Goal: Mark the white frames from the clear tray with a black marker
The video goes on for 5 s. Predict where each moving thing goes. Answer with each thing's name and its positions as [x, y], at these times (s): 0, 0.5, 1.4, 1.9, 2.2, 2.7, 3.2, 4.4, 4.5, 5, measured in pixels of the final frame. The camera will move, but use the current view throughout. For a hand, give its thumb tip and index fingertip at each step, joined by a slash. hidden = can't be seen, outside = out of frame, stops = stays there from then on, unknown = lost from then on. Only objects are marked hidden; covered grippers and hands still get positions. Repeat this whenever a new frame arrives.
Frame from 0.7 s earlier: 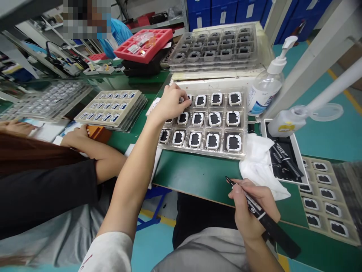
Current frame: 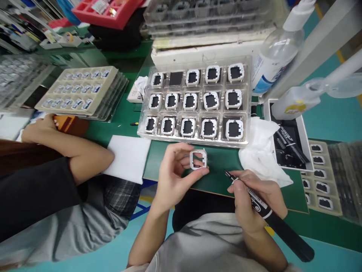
black marker: [268, 215] [249, 204] [248, 203] [249, 200] [237, 213] [243, 207] [249, 204] stops
white square frame: [198, 159] [210, 170] [211, 171] [211, 170] [211, 170] [210, 171] [210, 172] stops
left hand: [209, 171]/[194, 154] [214, 177]/[214, 162] [213, 175]/[216, 163] [214, 175]/[215, 163] [213, 176]/[215, 164] [214, 175]/[214, 164] [215, 179]/[214, 163] [215, 179]/[214, 165] stops
right hand: [233, 183]/[242, 184] [217, 175]/[218, 180] [217, 173]/[218, 176] [216, 172]/[219, 179] [210, 176]/[210, 188] [213, 174]/[213, 179] [217, 175]/[219, 182] stops

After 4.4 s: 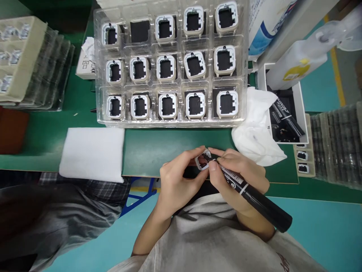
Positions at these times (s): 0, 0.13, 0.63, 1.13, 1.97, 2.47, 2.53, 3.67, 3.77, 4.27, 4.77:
black marker: [249, 193] [249, 193] [249, 192] [257, 195] [270, 200] [277, 203] [275, 202] [277, 207] [276, 206] [254, 192] [255, 192]
white square frame: [203, 159] [203, 159] [204, 160] [204, 160] [194, 159] [137, 26] [137, 26] [139, 31] stops
white square frame: [165, 28] [165, 28] [165, 28] [165, 28] [165, 28] [165, 28] [165, 28] [187, 143] [192, 144] [206, 157] [207, 157]
left hand: [208, 165]/[206, 150] [208, 165]/[206, 150] [208, 164]/[208, 152] [212, 168]/[205, 148] [206, 170]/[195, 136] [145, 34]/[137, 9] [145, 27]/[139, 8] [196, 151]/[189, 126] [207, 160]/[195, 132] [208, 163]/[211, 149] [207, 162]/[212, 148]
right hand: [209, 161]/[211, 169] [209, 161]/[211, 169] [210, 160]/[212, 168] [215, 164]/[219, 174] unknown

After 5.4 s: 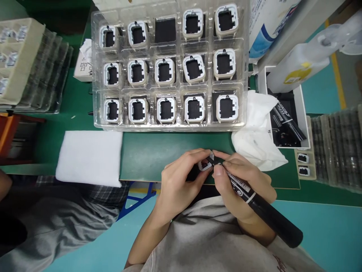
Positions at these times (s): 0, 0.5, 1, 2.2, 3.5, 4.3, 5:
black marker: [256, 202] [246, 210] [248, 207] [248, 200] [252, 200] [270, 209] [278, 212]
left hand: [208, 167]/[213, 154] [209, 167]/[212, 155] [208, 167]/[211, 155] [208, 168]/[209, 153] [210, 170]/[209, 154] [213, 174]/[209, 155] [218, 175]/[207, 153]
right hand: [214, 165]/[215, 173] [210, 168]/[210, 176] [211, 166]/[211, 176] [212, 164]/[213, 173] [213, 165]/[216, 175] [222, 174]/[224, 191] unknown

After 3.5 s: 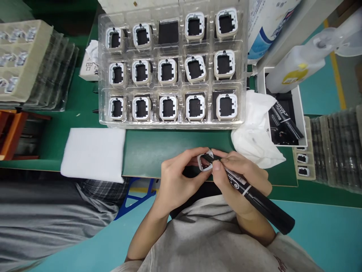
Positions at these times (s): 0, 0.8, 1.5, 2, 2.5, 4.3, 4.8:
black marker: [249, 193] [266, 202] [274, 205] [279, 207] [272, 203] [272, 200] [257, 197]
white square frame: [205, 160] [205, 160] [204, 159] [158, 42] [169, 11] [165, 30] [165, 30]
white square frame: [194, 26] [194, 26] [194, 26] [194, 26] [194, 26] [203, 157] [206, 160]
left hand: [209, 167]/[209, 151] [212, 171]/[208, 152] [217, 171]/[207, 150] [175, 69]/[158, 4] [176, 0]/outside [218, 166]/[203, 149] [214, 166]/[208, 152]
right hand: [213, 161]/[215, 170] [221, 169]/[223, 186] unknown

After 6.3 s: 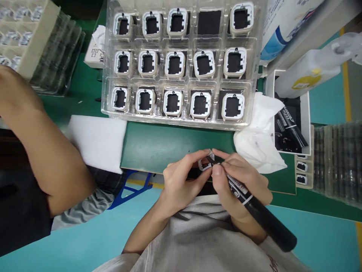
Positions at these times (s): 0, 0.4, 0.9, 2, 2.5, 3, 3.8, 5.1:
black marker: [251, 203] [249, 207] [256, 204] [253, 204] [265, 212] [275, 220] [270, 212] [268, 214]
white square frame: [206, 161] [206, 161] [205, 162] [206, 162] [208, 164] [198, 158] [222, 13] [208, 22]
white square frame: [242, 18] [242, 18] [242, 18] [242, 18] [242, 18] [242, 18] [242, 18] [195, 151]
left hand: [211, 167]/[210, 154] [211, 168]/[210, 154] [214, 169]/[208, 151] [214, 170]/[209, 153] [219, 177]/[208, 152] [211, 169]/[200, 138] [236, 19]/[232, 16] [213, 165]/[195, 137]
right hand: [213, 164]/[214, 175] [214, 166]/[213, 177] [216, 168]/[220, 177] [215, 166]/[216, 176] [220, 177]/[227, 191] [233, 178]/[243, 178] [236, 176]/[250, 186] [227, 174]/[237, 180]

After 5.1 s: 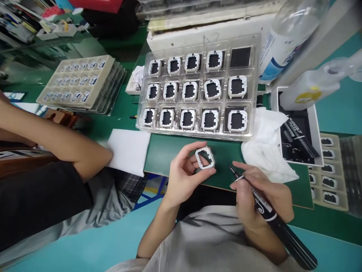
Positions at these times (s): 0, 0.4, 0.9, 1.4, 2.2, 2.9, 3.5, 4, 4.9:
black marker: [272, 218] [260, 204] [259, 203] [257, 203] [252, 207] [256, 203] stops
white square frame: [205, 158] [216, 164] [217, 165] stops
left hand: [221, 171]/[206, 147] [224, 174]/[217, 157] [222, 175]/[218, 159] stops
right hand: [234, 180]/[243, 184] [225, 173]/[228, 176] [225, 172]/[226, 175] [225, 170]/[225, 173] [221, 171]/[219, 175] [223, 170]/[223, 175] [225, 171]/[226, 178] [224, 170]/[224, 175] [224, 171]/[224, 175]

